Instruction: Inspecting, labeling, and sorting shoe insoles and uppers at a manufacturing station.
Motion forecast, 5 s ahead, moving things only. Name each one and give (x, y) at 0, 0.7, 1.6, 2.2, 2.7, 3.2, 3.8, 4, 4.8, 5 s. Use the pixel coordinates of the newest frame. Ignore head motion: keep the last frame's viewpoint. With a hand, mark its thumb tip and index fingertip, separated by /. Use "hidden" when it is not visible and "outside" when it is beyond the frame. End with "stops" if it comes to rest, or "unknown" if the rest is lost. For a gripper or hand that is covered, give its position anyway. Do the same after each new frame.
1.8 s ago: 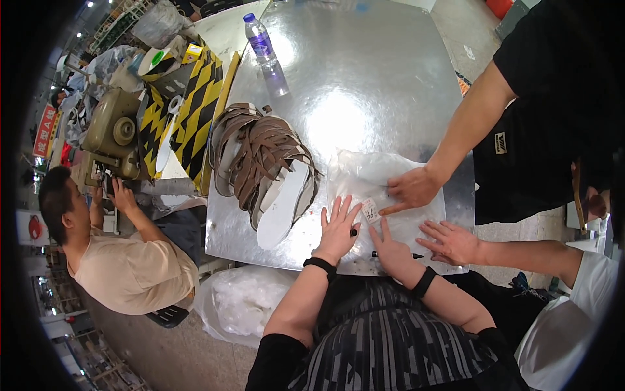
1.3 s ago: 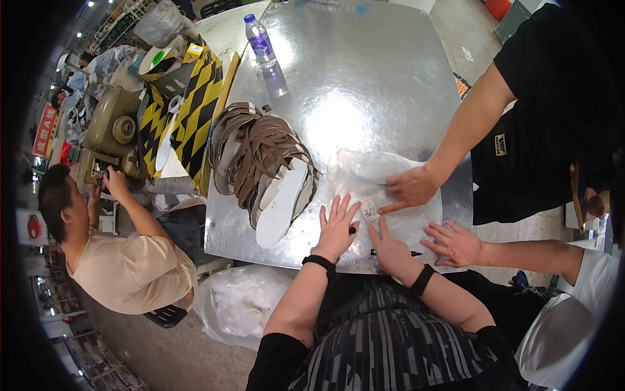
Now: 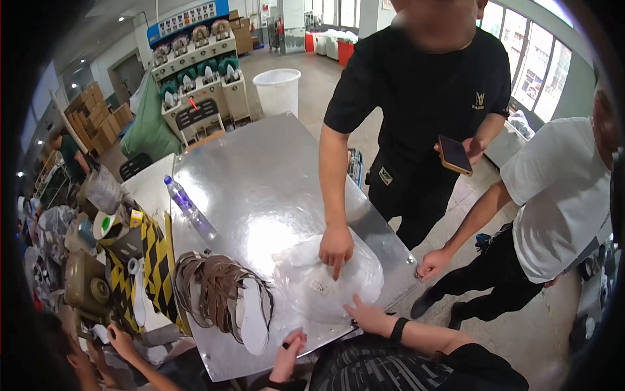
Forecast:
clear plastic bag with label: (328, 279) (334, 287) (372, 381) (296, 340) stops
black marker pen: (371, 319) hidden (409, 371) (328, 352) (339, 356) (353, 360) (317, 313) (310, 323) (306, 351) (308, 344)
black marker cap: (286, 345) (290, 355) outside outside hidden hidden (296, 345) (294, 345) (297, 366) (296, 361)
left hand: (297, 339)/(300, 334) (295, 345)/(296, 340) outside outside outside outside (299, 337)/(295, 333) (297, 341)/(292, 335) (301, 371)/(294, 361) (299, 367)/(293, 360)
right hand: (359, 315)/(347, 304) (375, 322)/(363, 315) (412, 383)/(395, 381) (325, 361)/(319, 352) (312, 372)/(297, 362) (346, 369)/(342, 363) (313, 300)/(312, 313) (304, 317)/(304, 325) (297, 360)/(296, 363) (296, 348)/(297, 356)

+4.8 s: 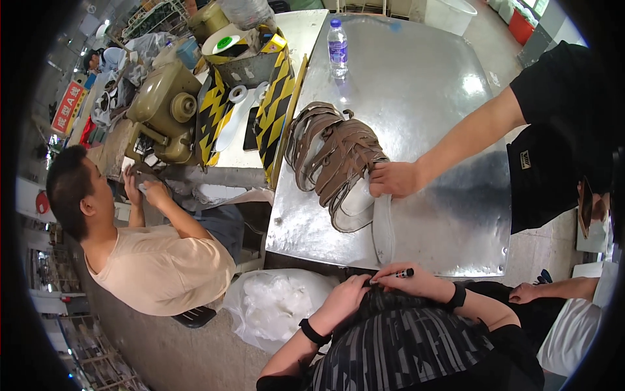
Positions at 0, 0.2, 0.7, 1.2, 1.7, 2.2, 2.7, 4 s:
black marker pen: (394, 276) (395, 267) (389, 280) (385, 288) (454, 312) hidden hidden hidden
left hand: (369, 290)/(368, 276) (370, 284)/(368, 274) (370, 295)/(368, 288) (370, 290)/(371, 281) (349, 308)/(345, 295) (345, 300)/(343, 287) (356, 285)/(361, 280) (353, 235)/(336, 211)
right hand: (382, 280)/(375, 281) (385, 265)/(377, 273) (405, 276)/(405, 251) (385, 292)/(388, 294) (453, 317)/(447, 312) (423, 306)/(417, 314) (407, 324)/(403, 317) (417, 379)/(410, 379)

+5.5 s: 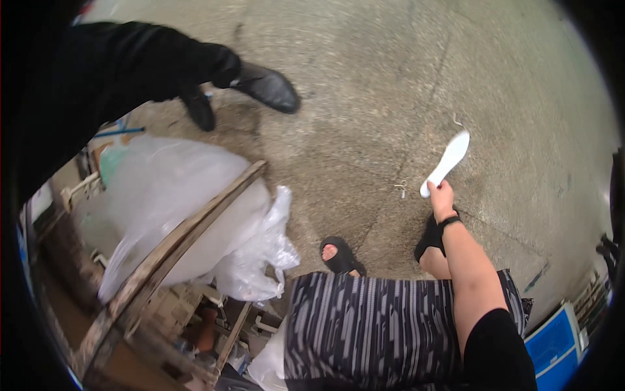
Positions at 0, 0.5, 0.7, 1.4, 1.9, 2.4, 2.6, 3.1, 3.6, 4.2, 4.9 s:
stack of white insoles: (130, 380) (130, 380) (130, 380) (97, 357) (144, 387) outside outside (216, 387) outside (191, 386) (192, 387)
single white insole: (446, 162) outside outside outside outside outside outside outside hidden hidden hidden
small bunch of brown laced shoe uppers: (143, 384) (143, 384) (143, 384) (143, 384) (143, 384) (143, 384) (144, 384) (145, 376) (144, 386) (123, 377) outside
stack of brown shoe uppers: (133, 375) (133, 375) (133, 375) (133, 375) (133, 375) (133, 375) (137, 376) (140, 361) (140, 366) (157, 368) (154, 373)
right hand: (422, 184)/(428, 186) outside unknown

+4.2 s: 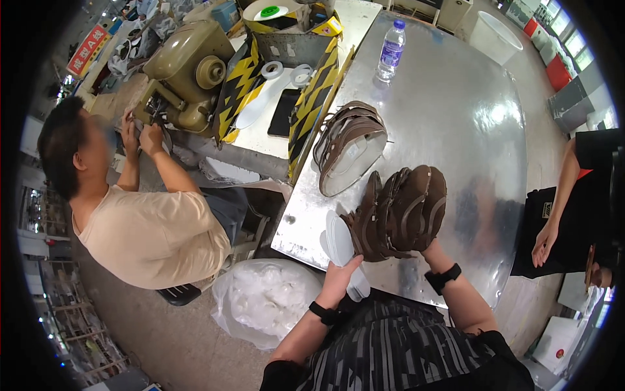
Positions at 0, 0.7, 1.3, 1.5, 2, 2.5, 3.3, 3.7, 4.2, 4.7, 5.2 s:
stack of white insoles: (344, 252) (347, 254) (338, 256) (339, 255) (343, 258) (349, 256) (296, 239) (331, 106) (342, 122) (305, 234) (300, 229)
small bunch of brown laced shoe uppers: (422, 207) (428, 210) (476, 216) (471, 218) (500, 197) stops
stack of brown shoe uppers: (376, 220) (378, 220) (376, 219) (376, 219) (380, 219) (388, 223) (361, 188) (354, 183) (374, 167) (379, 171) (372, 163)
stack of brown shoe uppers: (351, 147) (351, 147) (351, 147) (351, 147) (351, 147) (351, 147) (351, 147) (351, 147) (369, 130) (326, 187) (320, 187)
left hand: (359, 259)/(354, 250) (363, 263)/(357, 255) (348, 262)/(344, 253) (345, 261)/(340, 249) (353, 260)/(348, 253) (363, 265)/(359, 256) (312, 251)/(311, 243) (328, 130)/(325, 115) (344, 142)/(340, 133) (314, 235)/(318, 234) (321, 232)/(312, 222)
right hand: (426, 220)/(420, 208) (416, 240)/(419, 224) (471, 230)/(482, 222) (482, 234)/(495, 228) (390, 245)/(383, 240) (385, 263)/(382, 255) (396, 162)/(386, 159) (391, 156)/(381, 149) (394, 145)/(381, 145) (378, 221)/(370, 210) (349, 193)/(349, 187)

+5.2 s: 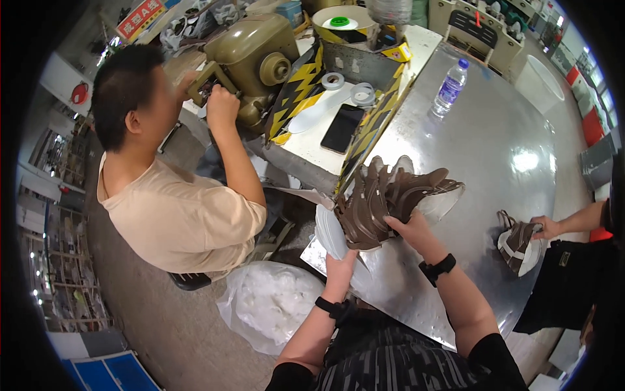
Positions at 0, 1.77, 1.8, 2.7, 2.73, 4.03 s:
stack of white insoles: (336, 244) (367, 299) (369, 297) (456, 287) (455, 286) (466, 283)
stack of brown shoe uppers: (418, 194) (425, 218) stops
stack of brown shoe uppers: (365, 207) (378, 230) stops
left hand: (354, 251)/(346, 239) (377, 312)/(377, 305) (377, 312)/(376, 306) (463, 293)/(464, 288) (465, 293)/(466, 288) (434, 288)/(434, 276)
right hand: (391, 219)/(391, 213) (496, 262)/(502, 251) (511, 266)/(519, 257) (447, 317)/(456, 285) (448, 316)/(458, 285) (468, 304)/(450, 296)

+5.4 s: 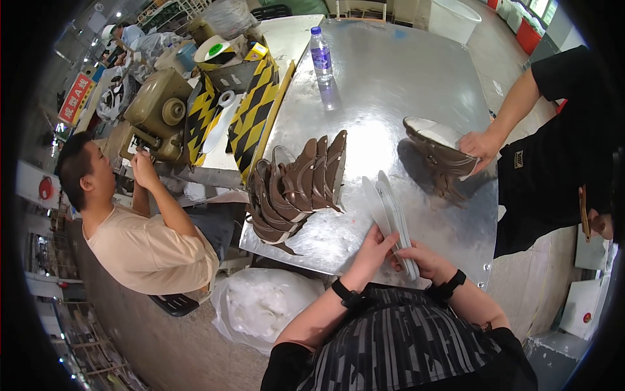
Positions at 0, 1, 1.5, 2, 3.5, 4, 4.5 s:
stack of white insoles: (394, 225) (374, 235) (368, 233) (369, 238) (388, 196) (417, 196) (394, 212)
single white insole: (379, 215) hidden hidden hidden (361, 232) (378, 245) (375, 242)
left hand: (396, 233)/(396, 226) (388, 240)/(394, 232) (383, 248)/(384, 236) (381, 252)/(384, 239) (367, 255)/(363, 241) (374, 254)/(378, 243) (381, 235)/(386, 246)
right hand: (398, 253)/(388, 252) (386, 249)/(374, 270) (380, 266)/(386, 234) (384, 266)/(386, 237) (386, 235)/(389, 217) (400, 231)/(398, 216) (402, 239)/(407, 230)

